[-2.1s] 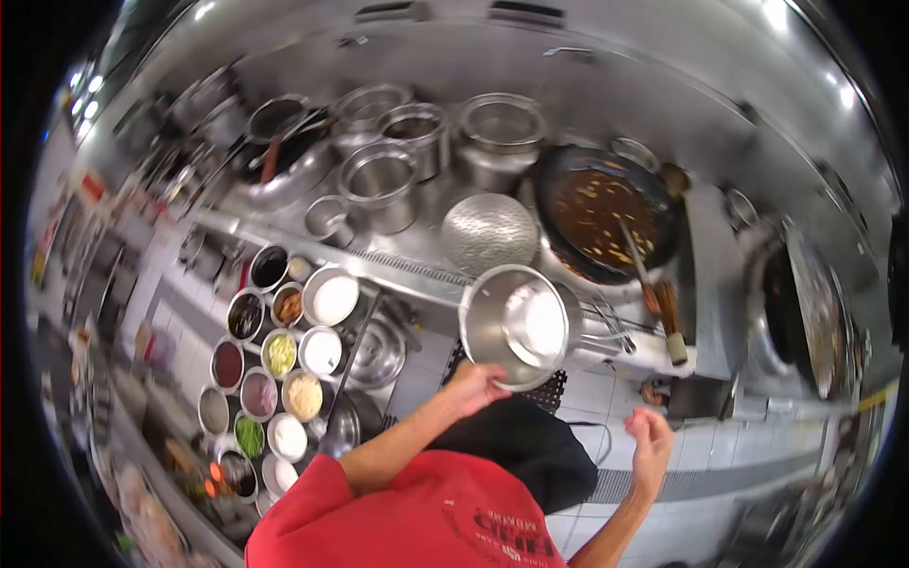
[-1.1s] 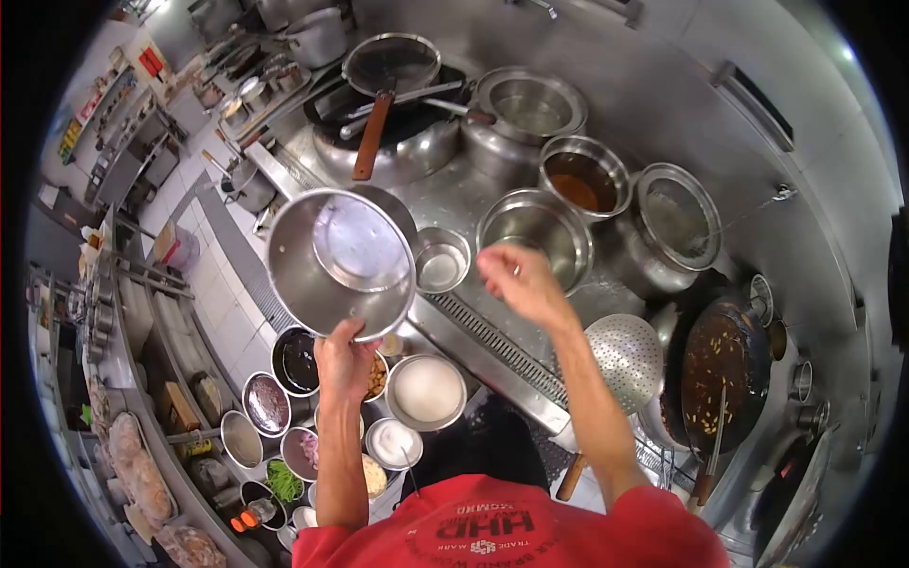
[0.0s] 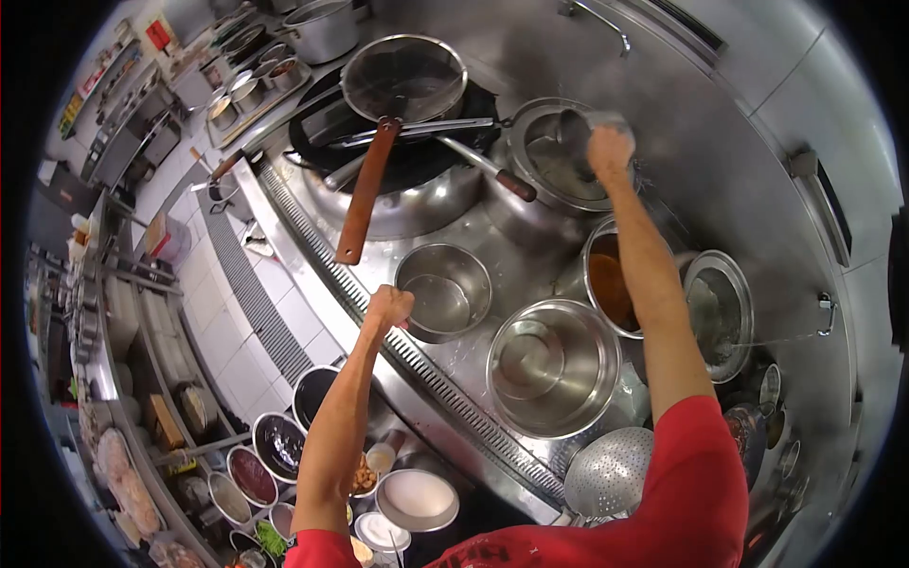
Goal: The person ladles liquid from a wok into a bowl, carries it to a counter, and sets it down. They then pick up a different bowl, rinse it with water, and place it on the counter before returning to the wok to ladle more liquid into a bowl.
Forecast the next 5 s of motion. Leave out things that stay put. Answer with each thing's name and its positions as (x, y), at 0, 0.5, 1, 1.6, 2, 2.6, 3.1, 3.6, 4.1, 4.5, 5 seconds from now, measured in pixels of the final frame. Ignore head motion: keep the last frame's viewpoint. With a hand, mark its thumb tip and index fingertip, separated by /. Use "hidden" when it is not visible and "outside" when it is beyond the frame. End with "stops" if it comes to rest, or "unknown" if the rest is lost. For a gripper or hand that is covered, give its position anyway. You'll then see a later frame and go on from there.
deep stainless steel pot: (442, 291) (500, 250) (463, 256) (458, 236) (492, 241) (463, 237) (458, 251) (503, 251) (497, 249) (475, 236) (484, 233)
deep stainless steel pot: (592, 136) (554, 155) (534, 162) (576, 153) (571, 156) (577, 148) (565, 151) (561, 167) (580, 157) (586, 154) (561, 161)
left hand: (414, 285)/(413, 309) (474, 224)/(471, 247) (516, 224)/(484, 218) (505, 260)/(499, 244) (501, 199)/(502, 207) (498, 265)/(489, 255) (526, 252)/(489, 217) (492, 225)/(481, 190) (527, 208)/(509, 215) (527, 234)/(511, 230) (544, 205)/(495, 183)
right hand: (587, 121)/(591, 122) (575, 130)/(582, 129) (555, 145)/(559, 142) (588, 142)/(591, 141) (597, 140)/(603, 142) (590, 130)/(594, 129) (588, 141)/(591, 145) (586, 143)/(595, 144) (606, 135)/(610, 132) (597, 139)/(601, 138) (583, 141)/(588, 140)

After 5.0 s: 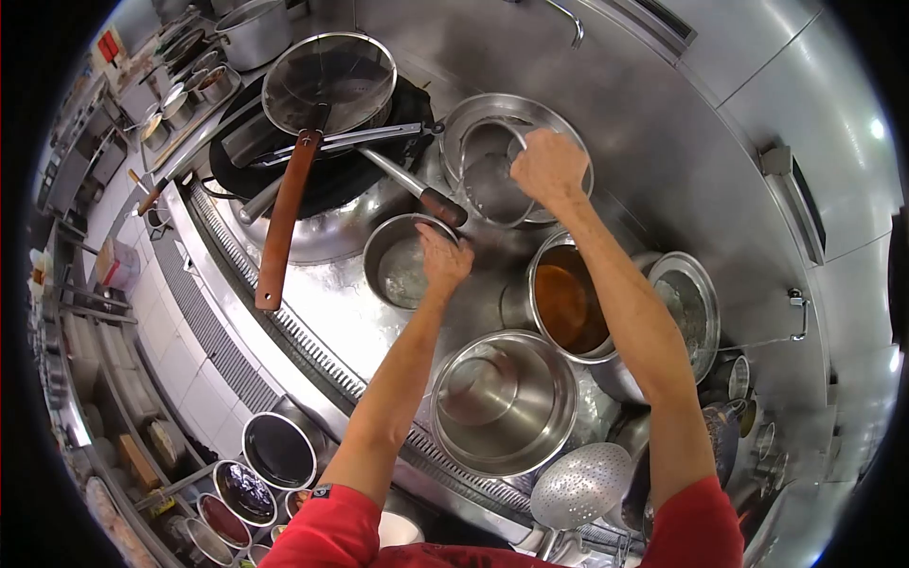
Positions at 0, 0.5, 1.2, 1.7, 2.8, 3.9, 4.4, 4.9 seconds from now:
deep stainless steel pot: (412, 261) (410, 255) (409, 261) (404, 250) (416, 273) (402, 291) (415, 301) (413, 305)
deep stainless steel pot: (498, 172) (528, 153) (516, 162) (501, 161) (494, 178) (518, 151) (526, 173) (456, 209)
steel utensil with dark wooden handle: (408, 182) (408, 182) (408, 182) (408, 182) (408, 182) (408, 182) (322, 212) (297, 219)
left hand: (480, 225)/(423, 201) (475, 246)/(460, 228) (444, 189)/(436, 209) (462, 216)/(443, 223) (438, 234)/(430, 230) (448, 303)/(437, 290) (337, 236)/(336, 239) (380, 286)/(360, 260)
right hand: (524, 148)/(531, 146) (552, 135)/(558, 133) (546, 149)/(550, 149) (535, 142)/(542, 144) (528, 157)/(533, 156) (550, 149)/(551, 153) (565, 155)/(575, 167) (480, 186)/(490, 187)

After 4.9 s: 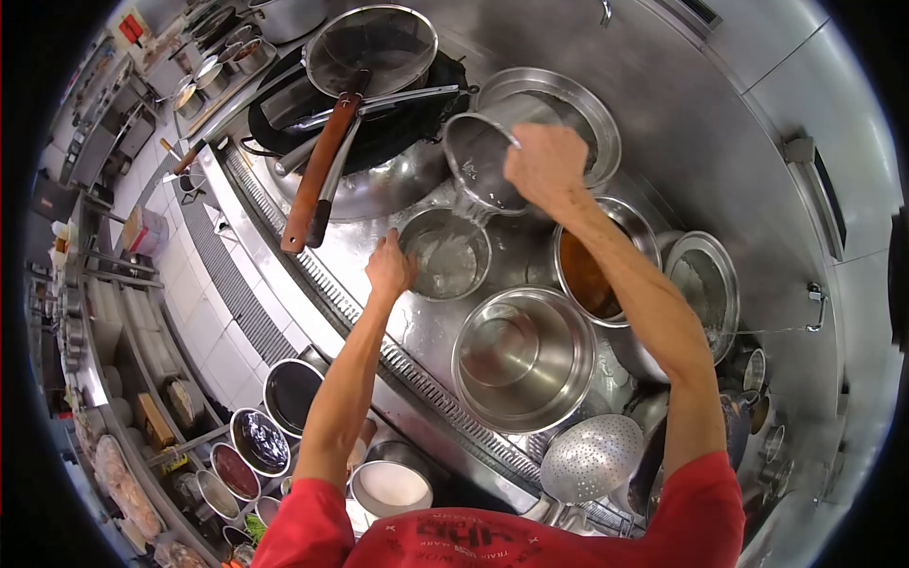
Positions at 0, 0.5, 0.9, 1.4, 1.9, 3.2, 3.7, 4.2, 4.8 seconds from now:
deep stainless steel pot: (443, 254) (445, 252) (444, 250) (459, 218) (452, 218) (366, 257) (360, 528) outside outside
deep stainless steel pot: (489, 162) (533, 109) (552, 130) (536, 117) (559, 71) (571, 128) (697, 491) outside outside
left hand: (413, 236)/(395, 212) (372, 228)/(369, 220) (443, 291)/(443, 268) (466, 192)/(446, 209) (413, 192)/(423, 202) (305, 301)/(342, 264) (292, 567)/(335, 490) outside outside
right hand: (511, 142)/(520, 144) (556, 94)/(558, 95) (560, 119)/(561, 121) (565, 95)/(565, 95) (562, 79)/(566, 85) (604, 121)/(614, 129) (700, 536)/(702, 535) outside outside

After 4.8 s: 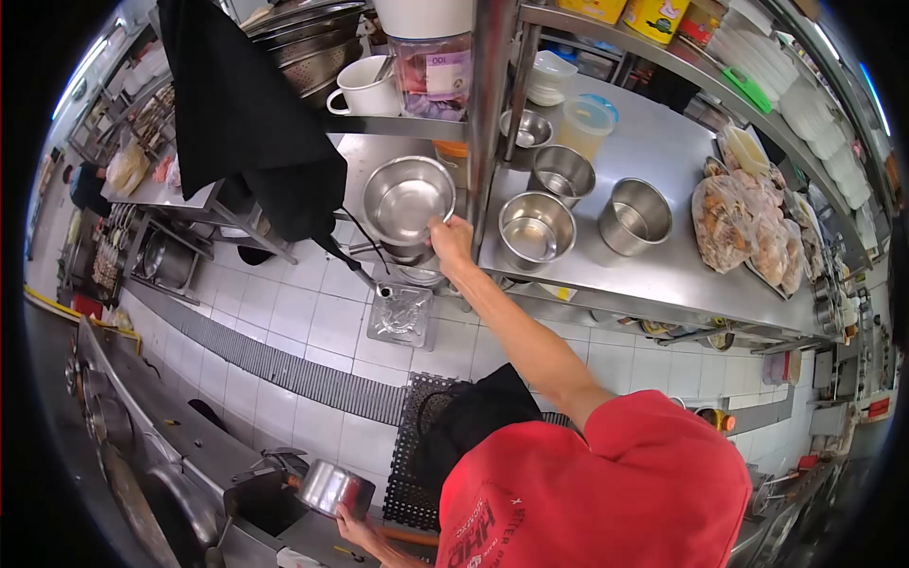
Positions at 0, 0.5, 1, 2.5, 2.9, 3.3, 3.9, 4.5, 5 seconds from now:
deep stainless steel pot: (337, 490) (343, 462) (352, 476) (379, 375) (390, 416) (403, 441) (410, 329) (511, 274) hidden
deep stainless steel pot: (409, 200) (427, 187) (441, 190) (441, 190) (441, 190) (441, 190) (441, 190) hidden hidden
straight-sided stainless steel pot: (635, 216) (635, 216) (635, 216) (636, 193) (572, 86) (519, 65) (491, 97) hidden hidden
shiny stainless steel bowl: (537, 229) (537, 229) (537, 229) (537, 229) (537, 229) (537, 229) (537, 229) (587, 249) outside
left hand: (330, 495)/(336, 493) (346, 472)/(356, 470) (358, 477)/(361, 477) (375, 378)/(377, 380) (382, 409)/(381, 410) (393, 434)/(398, 435) (441, 357)/(434, 358) (538, 304)/(533, 290) outside
right hand: (427, 211)/(428, 220) (436, 192)/(431, 203) (580, 180)/(593, 192) (661, 189)/(661, 185) (596, 91)/(592, 88) (519, 74)/(516, 79) (546, 186)/(545, 183) (625, 215)/(620, 208) outside

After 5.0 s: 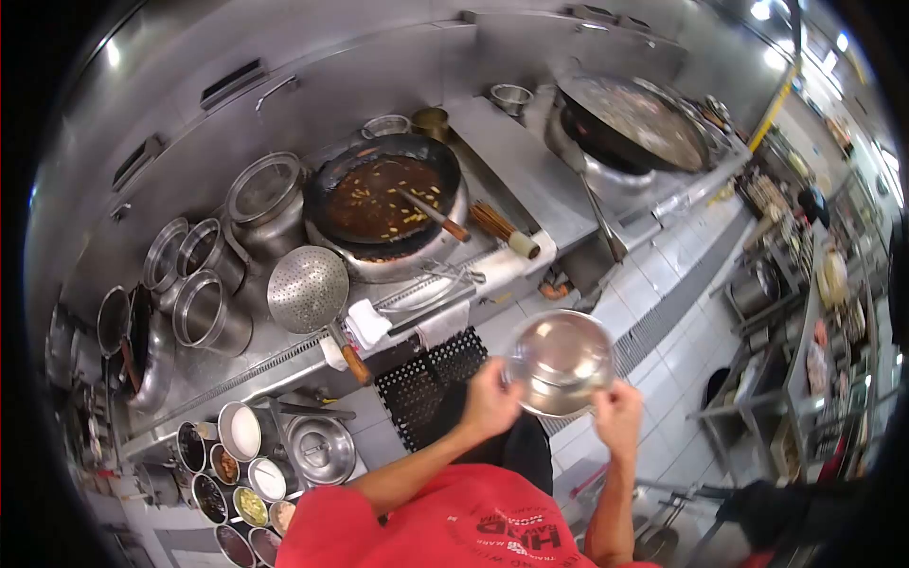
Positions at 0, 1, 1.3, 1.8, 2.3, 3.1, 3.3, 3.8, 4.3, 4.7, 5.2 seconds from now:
shiny stainless steel bowl: (560, 364) (318, 268) (310, 265) (324, 226) (334, 209) stops
long steel ladle with brown wooden handle: (423, 207) (398, 154) (414, 162) (411, 184) (399, 139) (380, 144) (410, 140) (410, 169) (381, 135) (382, 151) (420, 184)
left hand: (523, 377)/(517, 367) (313, 295)/(312, 297) (304, 287)/(301, 291) (310, 240)/(308, 246) (314, 213)/(308, 216) stops
right hand: (595, 391)/(594, 397) (438, 176)/(422, 159) (471, 190)/(456, 179) (441, 215)/(436, 218) (452, 184)/(438, 186) (467, 202)/(448, 186) (465, 187)/(452, 172) (442, 202)/(433, 205) (455, 187)/(437, 188) (469, 206)/(450, 191) (443, 225)/(440, 221)

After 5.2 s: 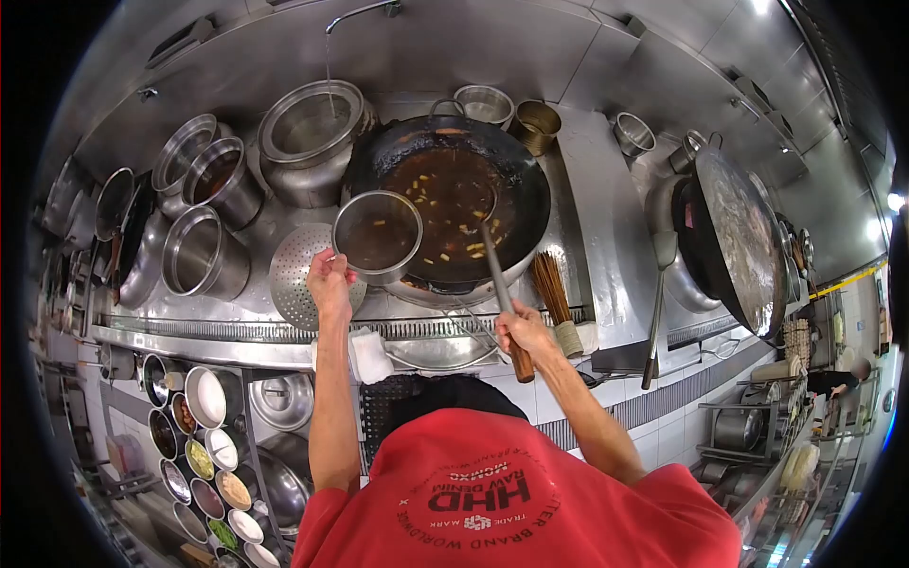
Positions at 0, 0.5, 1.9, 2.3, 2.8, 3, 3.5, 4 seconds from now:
long steel ladle with brown wooden handle: (496, 270) (494, 259) (481, 265) (490, 244) (457, 267) (501, 227) (479, 265) (472, 253)
right hand: (499, 310)/(497, 296) (529, 319)/(508, 302) (500, 295)/(488, 286) (538, 312)/(516, 291) (533, 358)/(519, 312) (550, 317)/(543, 276) (499, 299)/(486, 292) (532, 336)/(507, 309)

